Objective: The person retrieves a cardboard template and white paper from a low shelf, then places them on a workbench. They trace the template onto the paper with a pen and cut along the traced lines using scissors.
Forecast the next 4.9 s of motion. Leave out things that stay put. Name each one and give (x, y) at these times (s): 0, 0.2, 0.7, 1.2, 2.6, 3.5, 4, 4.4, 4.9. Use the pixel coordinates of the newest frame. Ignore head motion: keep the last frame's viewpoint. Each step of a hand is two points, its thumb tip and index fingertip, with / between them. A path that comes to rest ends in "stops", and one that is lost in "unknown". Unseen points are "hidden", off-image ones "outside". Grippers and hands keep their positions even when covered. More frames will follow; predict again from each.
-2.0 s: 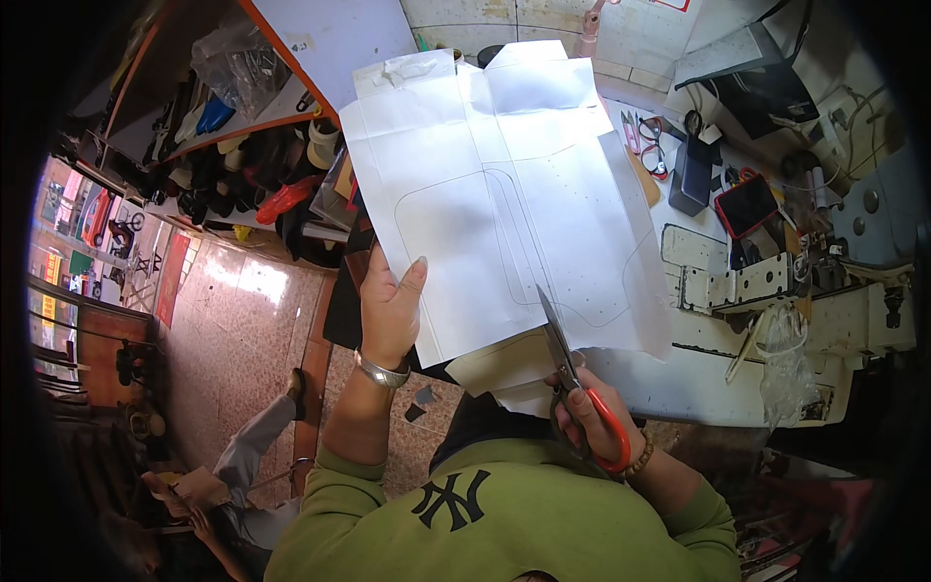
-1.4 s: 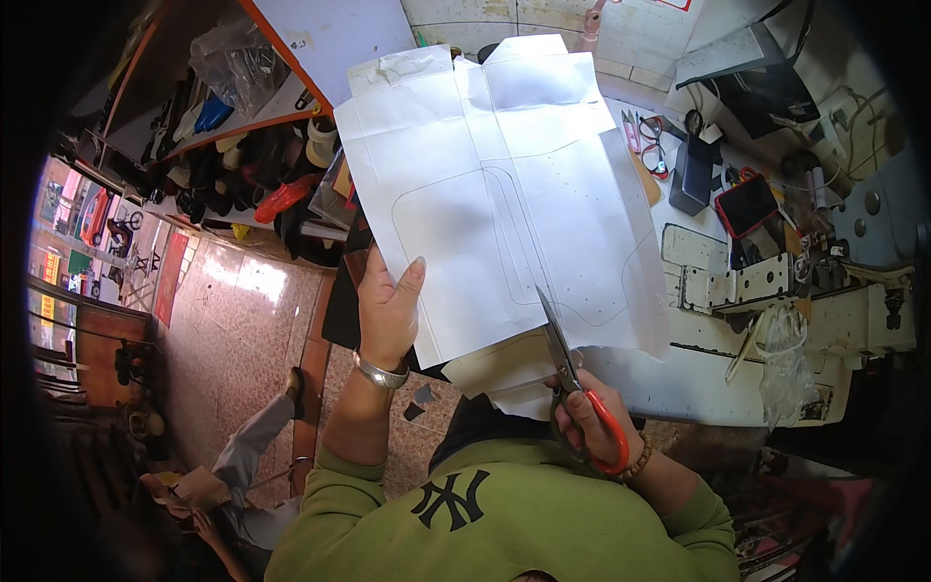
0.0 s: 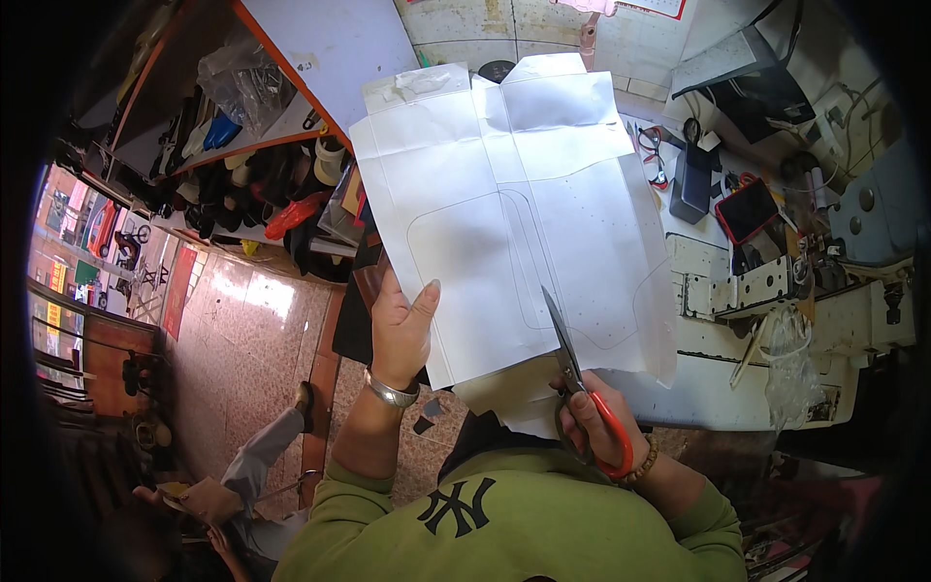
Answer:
white paper sheet with traced outline: (509, 224) (509, 225) (510, 231) (520, 234) (521, 237) (530, 240) stops
red-handled scissors: (577, 386) (577, 386) (581, 385) (580, 376) (583, 381) (588, 373) (589, 373) (590, 373) (596, 357)
left hand: (435, 285)/(425, 253) (434, 286)/(425, 256) (441, 293)/(431, 258) (447, 298)/(438, 263) (447, 302)/(441, 267) (455, 315)/(446, 277) (455, 318)/(447, 283) (457, 317)/(449, 281) (463, 326)/(457, 290)
right hand: (575, 392)/(554, 389) (575, 393)/(554, 390) (572, 391)/(565, 394) (576, 381)/(563, 386) (575, 386)/(565, 389) (579, 378)/(567, 376) (579, 378)/(568, 385) (583, 379)/(570, 383) (591, 369)/(573, 360)

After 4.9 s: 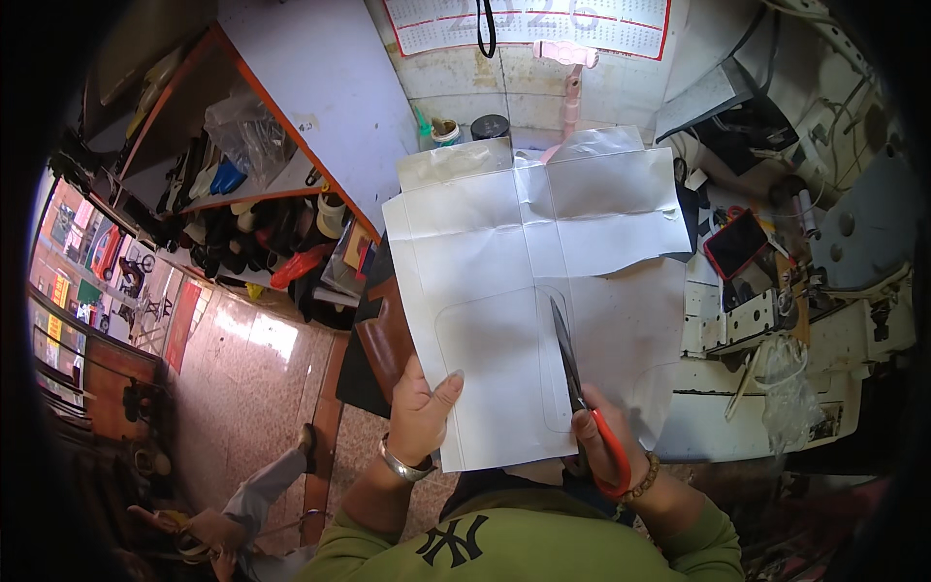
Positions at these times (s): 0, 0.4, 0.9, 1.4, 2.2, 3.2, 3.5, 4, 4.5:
left hand: (458, 378)/(452, 344) (460, 379)/(454, 345) (459, 381)/(453, 345) (461, 383)/(457, 349) (462, 382)/(458, 347) (475, 366)/(464, 326) (447, 341)/(438, 322) stops
right hand: (577, 416)/(564, 406) (578, 416)/(564, 408) (577, 415)/(564, 417) (577, 406)/(564, 401) (579, 403)/(565, 402) (600, 393)/(567, 386) (576, 410)/(557, 406) (578, 405)/(559, 390) (585, 406)/(556, 395)

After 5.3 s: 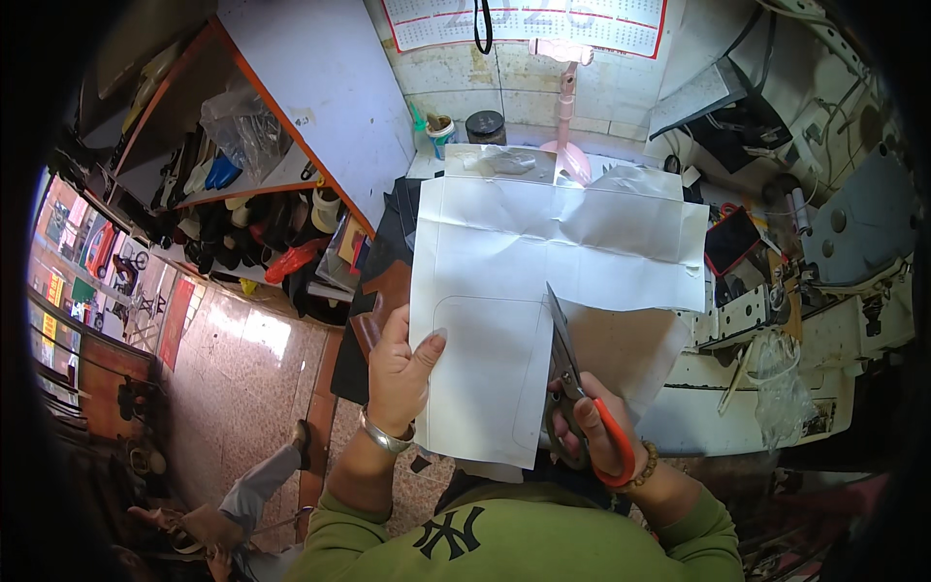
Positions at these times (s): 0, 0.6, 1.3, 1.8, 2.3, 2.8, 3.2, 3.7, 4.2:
white paper sheet with traced outline: (521, 287) (519, 292) (515, 294) (513, 300) (511, 301) (510, 307) (511, 310) (517, 319) (523, 321)
red-handled scissors: (577, 393) (580, 395) (580, 396) (583, 397) (588, 397) (594, 404) (591, 404) (600, 408) (605, 409)
right hand: (584, 398)/(551, 392) (587, 402)/(557, 398) (584, 403)/(559, 402) (585, 406)/(563, 403) (584, 410)/(572, 410) (585, 421)/(580, 416) (581, 424)/(576, 414) (594, 433)/(574, 402) (595, 431)/(577, 405)

